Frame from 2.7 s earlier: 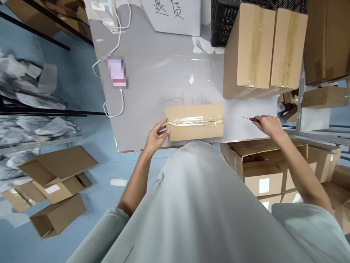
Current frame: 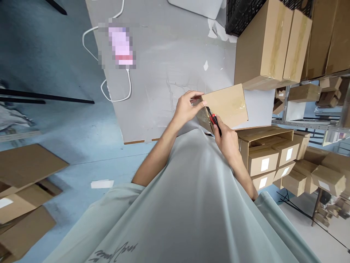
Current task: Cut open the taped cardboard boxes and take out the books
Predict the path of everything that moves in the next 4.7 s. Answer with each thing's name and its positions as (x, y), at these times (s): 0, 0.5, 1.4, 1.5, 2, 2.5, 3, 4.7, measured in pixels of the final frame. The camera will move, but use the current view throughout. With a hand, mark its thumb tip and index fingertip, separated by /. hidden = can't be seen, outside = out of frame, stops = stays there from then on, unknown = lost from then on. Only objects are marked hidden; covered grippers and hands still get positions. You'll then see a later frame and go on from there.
red and black utility knife: (214, 121) (212, 126) (255, 113) (254, 112) (247, 106) (245, 105) (250, 121) (252, 118)
left hand: (205, 103)/(205, 95) (205, 102)/(205, 94) (240, 111)/(243, 103) (239, 111)/(243, 102) (238, 111)/(240, 102) (237, 112)/(240, 102) (238, 111)/(241, 103) (189, 103)/(196, 107)
right hand: (216, 126)/(214, 116) (216, 134)/(214, 125) (252, 115)/(248, 112) (253, 114)/(248, 109) (247, 110)/(244, 102) (245, 110)/(244, 102) (250, 126)/(248, 117) (258, 99)/(249, 103)

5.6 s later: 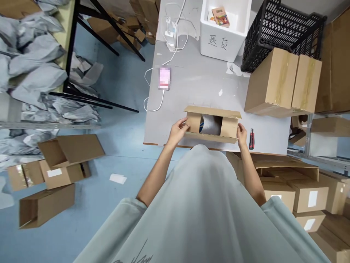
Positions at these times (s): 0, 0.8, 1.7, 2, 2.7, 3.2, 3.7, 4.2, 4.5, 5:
taped cardboard box: (212, 124) (217, 123) (217, 121) (220, 120) (219, 118) (216, 118) (217, 119) (221, 119) stops
blue children's book: (202, 124) (202, 124) (202, 124) (202, 124) (201, 115) (213, 121) (220, 117) (242, 102) (232, 111) (228, 111)
left hand: (189, 125)/(189, 118) (207, 133)/(212, 122) (198, 130)/(199, 117) (200, 129)/(207, 109) (195, 131)/(202, 104) (197, 128)/(203, 107) (198, 112)/(198, 98) (230, 115)/(227, 109) (224, 118)/(218, 112) (229, 118)/(218, 114)
right hand: (237, 125)/(234, 123) (230, 133)/(227, 124) (235, 131)/(238, 128) (216, 124)/(214, 127) (202, 128)/(197, 121) (215, 121)/(218, 119) (231, 121)/(227, 113) (245, 128)/(245, 125) (254, 128)/(262, 118) (225, 131)/(231, 117)

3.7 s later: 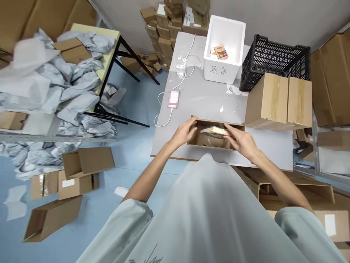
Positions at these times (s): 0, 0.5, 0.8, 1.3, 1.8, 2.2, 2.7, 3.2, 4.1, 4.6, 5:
blue children's book: (215, 132) (231, 120) (223, 128) (221, 127) (221, 127) (217, 125) (225, 125) (222, 130) (224, 127) (226, 137) (223, 123)
left hand: (198, 128)/(199, 116) (222, 131)/(222, 125) (218, 133)/(214, 128) (221, 133)/(214, 129) (205, 131)/(207, 126) (207, 131)/(208, 128) (220, 143)/(213, 128) (213, 135)/(213, 133) (216, 131)/(214, 125) (207, 132)/(213, 133) (210, 131)/(203, 107)
right hand: (226, 135)/(223, 128) (237, 142)/(239, 139) (246, 142)/(253, 132) (220, 144)/(226, 132) (230, 141)/(228, 134) (230, 138)/(234, 127) (231, 133)/(229, 126) (234, 136)/(231, 127) (231, 135)/(227, 130) (234, 134)/(230, 126) (234, 133)/(238, 113)

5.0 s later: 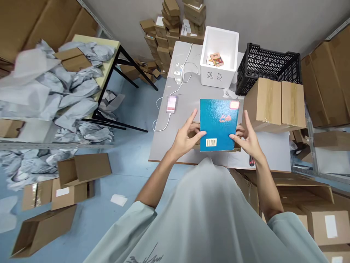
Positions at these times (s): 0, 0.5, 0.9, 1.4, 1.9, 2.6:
blue children's book: (218, 126) (220, 121) (221, 120) (220, 124) (240, 131) (265, 78)
left hand: (206, 133)/(199, 111) (207, 119)/(205, 122) (206, 120)/(205, 117) (221, 140)/(212, 120) (232, 133)/(229, 134) (260, 84)/(254, 84)
right hand: (229, 136)/(232, 116) (231, 123)/(232, 130) (237, 123)/(228, 130) (226, 135)/(225, 125) (250, 130)/(243, 127) (273, 86)/(268, 89)

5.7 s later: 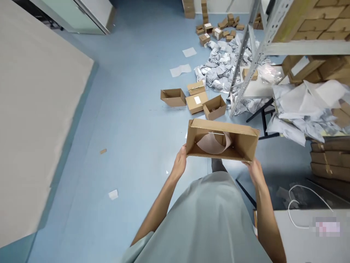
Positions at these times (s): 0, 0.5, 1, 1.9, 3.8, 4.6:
taped cardboard box: (221, 141) (210, 101) (216, 94) stops
left hand: (185, 144)/(194, 142) (181, 79)/(186, 85) unknown

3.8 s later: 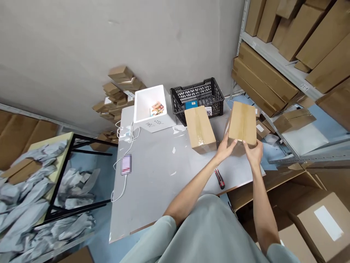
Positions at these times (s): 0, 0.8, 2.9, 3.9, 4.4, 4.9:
taped cardboard box: (242, 126) outside (110, 223) (113, 211) (81, 215) (109, 204)
right hand: (242, 139)/(252, 138) outside/(132, 235) (192, 196)/(191, 189) (186, 182)/(189, 176) (172, 182)/(177, 171) (180, 178)/(186, 173)

